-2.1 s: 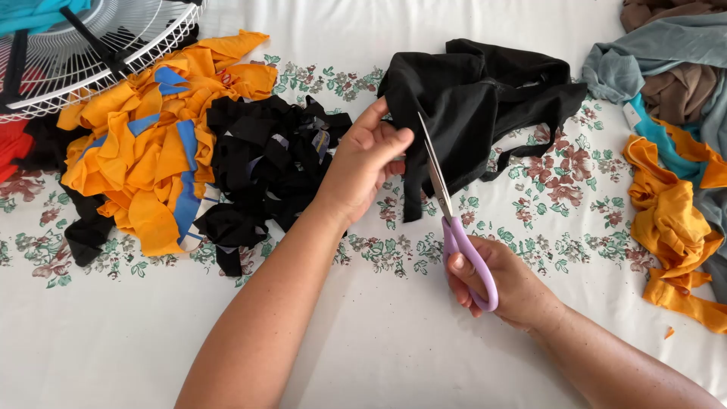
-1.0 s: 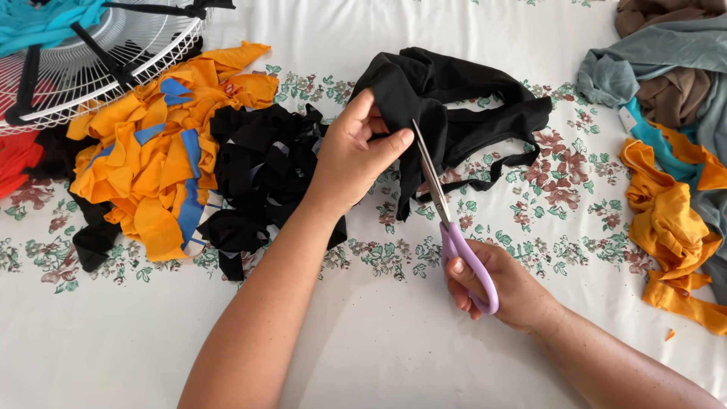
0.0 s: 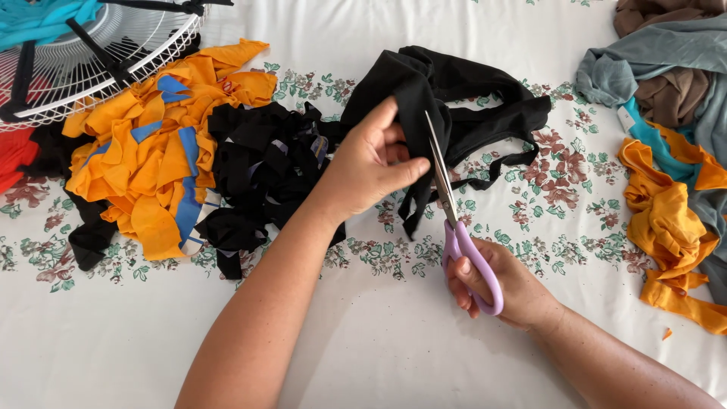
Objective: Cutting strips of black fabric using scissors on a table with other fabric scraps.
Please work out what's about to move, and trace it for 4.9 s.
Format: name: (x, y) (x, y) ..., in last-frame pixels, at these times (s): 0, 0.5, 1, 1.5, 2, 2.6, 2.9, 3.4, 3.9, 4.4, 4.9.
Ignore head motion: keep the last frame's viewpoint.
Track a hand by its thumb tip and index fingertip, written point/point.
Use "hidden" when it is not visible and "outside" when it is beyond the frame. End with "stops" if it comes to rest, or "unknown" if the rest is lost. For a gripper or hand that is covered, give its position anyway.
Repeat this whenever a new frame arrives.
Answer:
left hand: (424, 168)/(416, 93) (417, 131)/(423, 116) (383, 111)/(399, 96) (412, 162)/(406, 128) (424, 176)/(419, 143) (425, 175)/(428, 132) (428, 169)/(417, 131) (418, 149)/(415, 118) (420, 142)/(419, 120) (418, 147)/(408, 104) (429, 153)/(422, 117)

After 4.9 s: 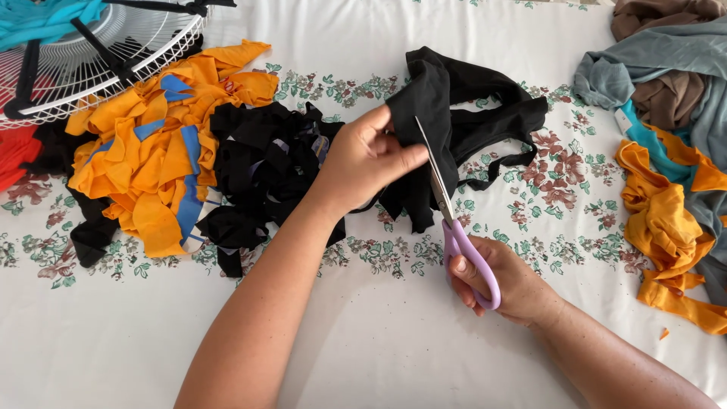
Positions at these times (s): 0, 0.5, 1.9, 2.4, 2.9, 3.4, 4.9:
purple-handled scissors: (450, 220) (454, 219) (458, 215) (466, 217) (472, 216) (469, 214) (524, 166)
black fabric garment: (449, 119) (452, 119) (463, 121) stops
black fabric strip: hidden hidden (420, 132) (411, 135) (428, 161) (427, 159) (308, 116)
left hand: (429, 155)/(421, 119) (428, 167)/(419, 117) (433, 168)/(427, 124) (416, 165)/(421, 116) (426, 187)/(438, 147) (427, 185)/(439, 145) (415, 148)/(385, 154)
right hand: (453, 257)/(452, 278) (459, 253)/(449, 276) (462, 248)/(452, 272) (486, 246)/(468, 270) (502, 250)/(471, 262) (493, 250)/(470, 264) (501, 195)/(489, 213)

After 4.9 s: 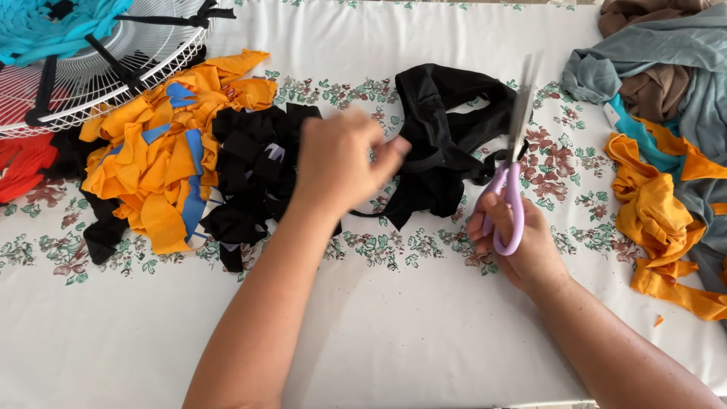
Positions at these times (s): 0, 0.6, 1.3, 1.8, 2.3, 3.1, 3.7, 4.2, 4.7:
purple-handled scissors: (512, 161) (520, 166) (515, 166) (515, 165) (514, 162) (539, 160) (478, 189) (428, 237) (433, 237)
black fabric garment: (449, 131) (455, 130) (455, 120) (447, 121) (434, 123) (443, 129) (437, 126) (429, 118) (427, 119)
left hand: (404, 146)/(376, 153) (421, 170)/(419, 178) (367, 114)/(385, 122) (312, 94)/(374, 100) (358, 120)/(406, 123) (447, 180)/(449, 176) (409, 148)/(398, 154) (352, 122)/(358, 113) (364, 145)/(367, 114)
right hand: (491, 190)/(481, 208) (474, 206)/(488, 200) (473, 212)/(482, 190) (472, 204)/(484, 189) (472, 201)/(481, 192) (485, 200)/(501, 196) (466, 228)/(454, 236) (446, 269)/(425, 296) (451, 262)/(432, 293)

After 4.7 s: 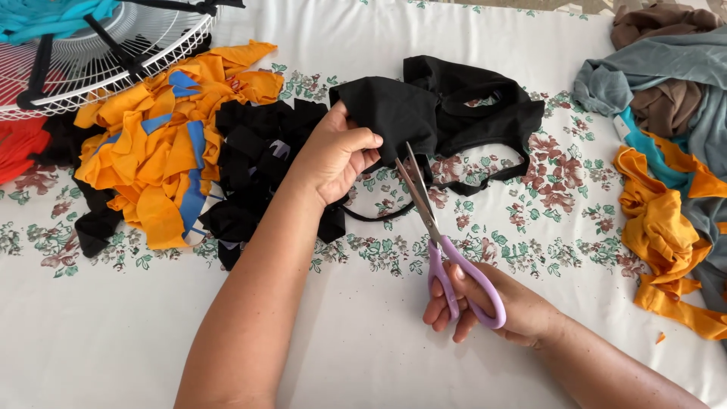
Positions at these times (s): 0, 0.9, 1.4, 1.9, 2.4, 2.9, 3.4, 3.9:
purple-handled scissors: (437, 239) (443, 241) (441, 239) (443, 238) (451, 232) (450, 234) (443, 237) (443, 242)
left hand: (371, 141)/(374, 109) (374, 171)/(385, 125) (379, 170)/(393, 113) (389, 171)/(395, 115) (411, 193)/(421, 143) (413, 195)/(419, 151) (407, 169)/(404, 137) (411, 202)/(404, 171)
right hand: (456, 265)/(434, 295) (455, 274)/(453, 299) (453, 272)/(455, 301) (454, 270)/(457, 301) (463, 263)/(452, 291) (461, 267)/(457, 295) (447, 271)/(451, 297) (449, 283)/(444, 294)

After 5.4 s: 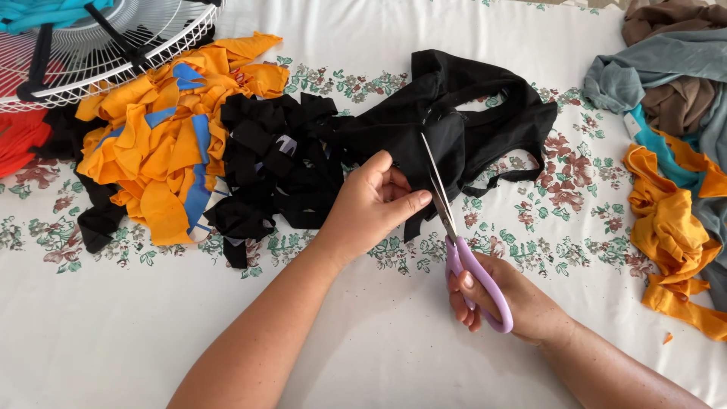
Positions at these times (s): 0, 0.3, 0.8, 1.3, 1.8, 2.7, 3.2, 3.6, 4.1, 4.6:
left hand: (423, 201)/(409, 190) (418, 204)/(416, 185) (386, 155)/(378, 183) (419, 191)/(404, 186) (415, 195)/(409, 172) (423, 198)/(418, 178) (396, 158)/(412, 164) (429, 202)/(423, 180) (402, 164)/(406, 150) (423, 191)/(420, 169)

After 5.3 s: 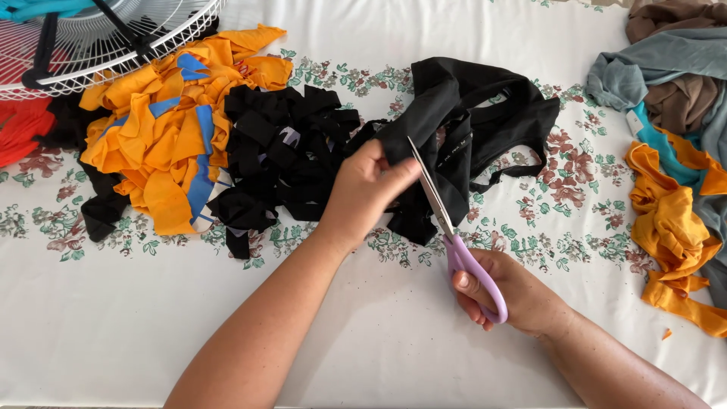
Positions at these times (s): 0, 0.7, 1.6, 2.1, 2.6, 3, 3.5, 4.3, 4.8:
purple-handled scissors: (451, 235) (454, 232) (457, 232) (454, 233) (456, 234) (452, 237) (453, 237) (477, 227) (483, 221)
black fabric strip: hidden hidden hidden hidden (405, 150) (397, 155) (396, 162) (421, 186) (397, 214)
left hand: (415, 174)/(417, 154) (423, 190)/(411, 181) (420, 189)/(414, 179) (420, 181)/(417, 174) (417, 179)/(419, 169) (402, 159)/(406, 127) (394, 147)/(402, 136) (422, 211)/(438, 167) (417, 193)/(429, 155)
right hand: (456, 272)/(463, 293) (461, 270)/(463, 293) (466, 271)/(456, 285) (456, 269)/(462, 290) (459, 270)/(456, 287) (457, 274)/(464, 295) (471, 270)/(461, 295) (503, 273)/(480, 278) (499, 258)/(483, 276)

